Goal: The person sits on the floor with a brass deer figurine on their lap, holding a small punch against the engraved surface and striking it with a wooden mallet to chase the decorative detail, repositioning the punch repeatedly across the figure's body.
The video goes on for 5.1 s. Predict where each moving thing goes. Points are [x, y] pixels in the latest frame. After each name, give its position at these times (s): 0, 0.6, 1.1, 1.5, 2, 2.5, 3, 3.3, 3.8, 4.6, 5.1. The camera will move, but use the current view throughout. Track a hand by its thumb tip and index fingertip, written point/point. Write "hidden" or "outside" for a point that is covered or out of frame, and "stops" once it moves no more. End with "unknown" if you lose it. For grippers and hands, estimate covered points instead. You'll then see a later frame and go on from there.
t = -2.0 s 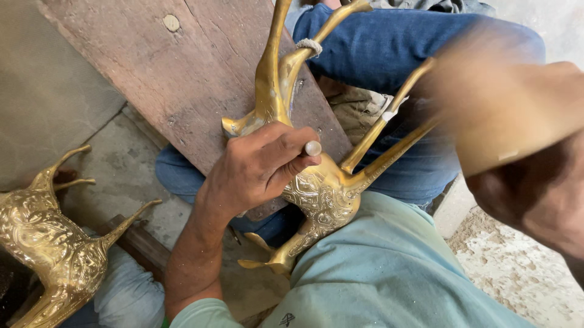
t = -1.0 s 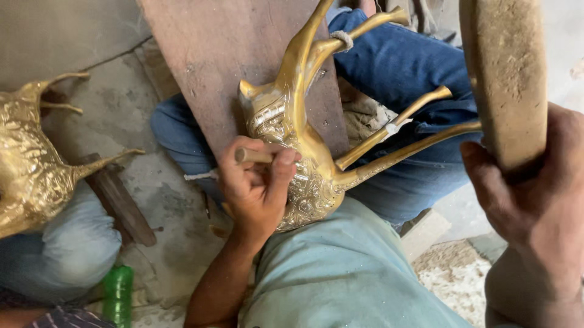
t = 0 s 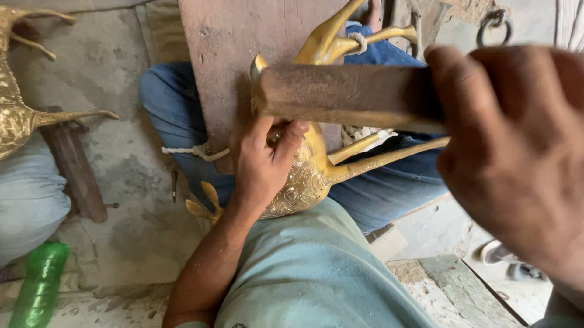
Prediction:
wooden mallet: [374, 96] [461, 67] [504, 37] [391, 67] [391, 68] [381, 72] [424, 69] [412, 85] [382, 115] [389, 178] [433, 191]
small metal punch: hidden [302, 100] [301, 101] [297, 113] [295, 116] [302, 115] [309, 113] [308, 112] [171, 122] [237, 179] [204, 188]
brass deer figurine: [303, 162] [303, 162] [303, 162] [303, 162] [303, 162] [303, 162] [303, 162] [303, 162] [278, 143] [301, 184] [296, 192]
left hand: [302, 124]/[293, 115] [320, 120]/[306, 87] [315, 115]/[304, 89] [314, 117]/[303, 95] [313, 118]/[303, 95] [310, 118]/[300, 97] [320, 126]/[313, 102] [319, 125]/[312, 106] [189, 120]/[178, 112] [245, 190]/[242, 178] [219, 188]/[212, 174]
right hand: [453, 105]/[436, 52] [493, 122]/[516, 69] [478, 74]/[507, 18] [486, 62]/[460, 5] [483, 72]/[446, 23] [469, 84]/[449, 19] [485, 98]/[474, 47] [484, 114]/[461, 70] [383, 163]/[406, 123] [382, 204]/[395, 192] [398, 218]/[412, 206]

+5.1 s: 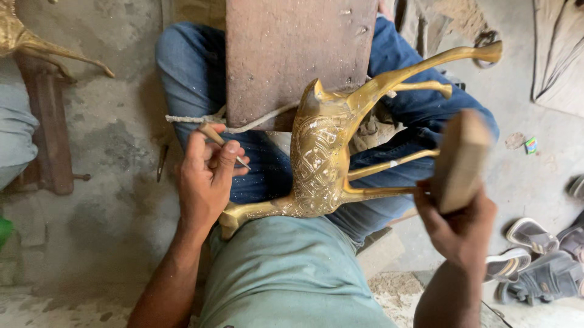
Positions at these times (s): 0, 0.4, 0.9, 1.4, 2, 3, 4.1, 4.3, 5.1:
wooden mallet: [459, 164] [528, 164] [529, 89] [458, 71] [444, 96] [469, 132] [427, 160] [423, 146] [364, 176]
small metal punch: [219, 141] [337, 108] [353, 103] [357, 102] hidden [368, 130] [320, 143] [316, 148] [303, 165]
brass deer figurine: [319, 155] [331, 176] stops
left hand: [237, 142]/[229, 129] [350, 128]/[348, 91] [368, 120]/[360, 99] [369, 118]/[364, 99] [364, 124]/[363, 103] [369, 146]/[367, 125] [341, 154]/[332, 138] [334, 153]/[325, 140] [326, 164]/[317, 159]
right hand: [421, 194]/[435, 182] [474, 205]/[503, 196] [512, 124]/[529, 100] [533, 83]/[509, 50] [519, 109]/[517, 67] [504, 171]/[529, 138] [482, 199]/[493, 147] [489, 180]/[497, 122] [452, 195]/[432, 149]

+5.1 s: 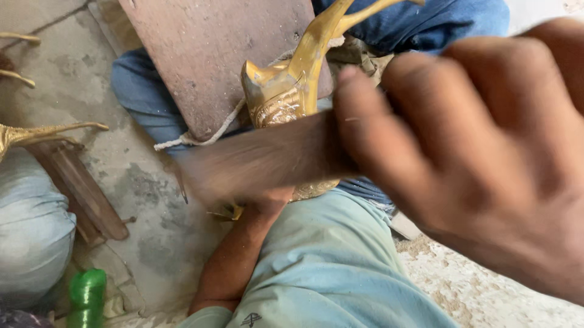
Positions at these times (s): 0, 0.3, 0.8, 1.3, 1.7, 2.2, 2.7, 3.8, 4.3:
wooden mallet: [292, 157] [320, 206] [338, 164] [419, 100] [428, 116] [421, 118] [448, 120] [377, 189] [380, 142]
small metal punch: [272, 150] [271, 157] [304, 143] [338, 128] [368, 114] [361, 112] [273, 146] [280, 153] hidden
left hand: [296, 139]/[284, 138] [307, 137]/[299, 137] [304, 139]/[287, 132] [337, 122]/[327, 96] [341, 123]/[352, 119] [342, 131]/[343, 110] [302, 132]/[281, 127] [301, 138]/[280, 138] [307, 142]/[303, 130]
right hand: [419, 136]/[358, 91] [428, 134]/[379, 95] [415, 126]/[383, 81] [475, 140]/[481, 86] [424, 173]/[456, 129] [453, 161]/[474, 114] [480, 136]/[514, 98] [446, 117]/[447, 67] [451, 100]/[459, 78]

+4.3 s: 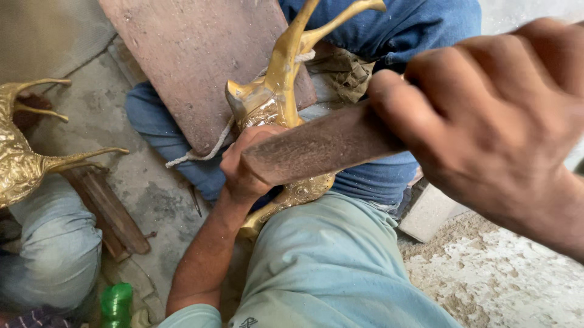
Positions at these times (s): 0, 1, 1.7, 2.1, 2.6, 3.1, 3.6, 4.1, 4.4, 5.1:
wooden mallet: [338, 141] [334, 145] [333, 140] [343, 146] [408, 99] [277, 171] [342, 115] [330, 83] [293, 110] [371, 94]
small metal punch: hidden hidden hidden hidden [267, 132] [248, 129] [230, 127] [267, 119] [280, 122] [311, 128]
left hand: [293, 150]/[286, 138] [285, 148]/[277, 134] [281, 148]/[273, 131] [275, 148]/[271, 131] [288, 133]/[274, 116] [272, 146]/[269, 129] [257, 127]/[244, 120] [287, 129]/[274, 114] [283, 131]/[278, 118] [298, 140]/[310, 129]
right hand: [398, 98]/[392, 77] [406, 93]/[387, 71] [418, 120]/[394, 90] [425, 153]/[405, 111] [397, 153]/[455, 103] [366, 149]/[346, 100] [402, 163]/[428, 127] [387, 168]/[416, 114] [404, 160]/[407, 123] [384, 156]/[402, 124]

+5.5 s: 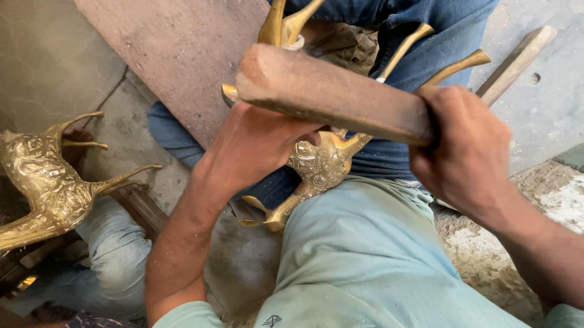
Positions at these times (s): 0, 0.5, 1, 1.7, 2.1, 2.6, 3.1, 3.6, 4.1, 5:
wooden mallet: [347, 96] [439, 51] [336, 78] [290, 101] [272, 144] [298, 225] [390, 88] [396, 98] [529, 10] [261, 15]
small metal punch: [288, 107] [249, 104] hidden hidden hidden [250, 149] [245, 132] [240, 110] [234, 84] hidden
left hand: [306, 130]/[322, 119] [278, 107]/[257, 88] [275, 119]/[266, 115] [281, 129]/[275, 125] [289, 117]/[273, 110] [278, 119]/[253, 130] [283, 117]/[292, 96] [302, 108]/[328, 93] [266, 86]/[242, 58] [280, 95]/[252, 67]
right hand: [410, 131]/[426, 101] [459, 78]/[504, 14] [451, 58]/outside [387, 59]/outside [401, 74]/[366, 27] [413, 73]/[370, 38] [479, 68]/[476, 44] [449, 101]/[458, 62] [468, 75]/[524, 38] outside

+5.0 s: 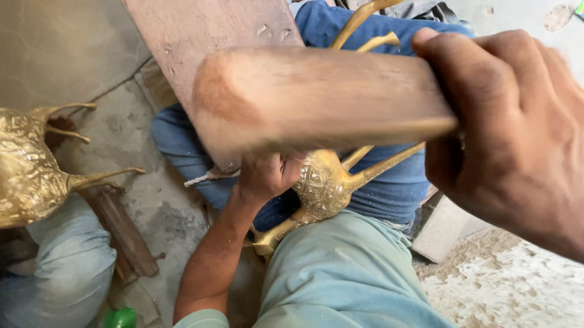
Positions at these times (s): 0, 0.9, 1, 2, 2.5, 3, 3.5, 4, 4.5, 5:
wooden mallet: [338, 100] [384, 77] [369, 120] [358, 108] [408, 97] [518, 17] [360, 68] [396, 114] [361, 141] [354, 146]
small metal punch: hidden [295, 132] hidden hidden [250, 114] [313, 100] [302, 139] [292, 169] hidden hidden
left hand: [306, 143]/[291, 117] [308, 134]/[294, 126] [311, 140]/[299, 123] [304, 142]/[296, 128] [276, 113]/[267, 107] [320, 118]/[314, 90] [312, 131]/[304, 118] [313, 163]/[293, 156] [308, 175]/[302, 167] [308, 174]/[299, 166]
right hand: [447, 109]/[409, 58] [468, 116]/[425, 60] [458, 115]/[444, 50] [460, 110]/[424, 41] [481, 96]/[472, 17] [477, 79]/[479, 52] [469, 73]/[438, 41] [489, 115]/[465, 71] [447, 123]/[417, 76] [437, 126]/[410, 84]

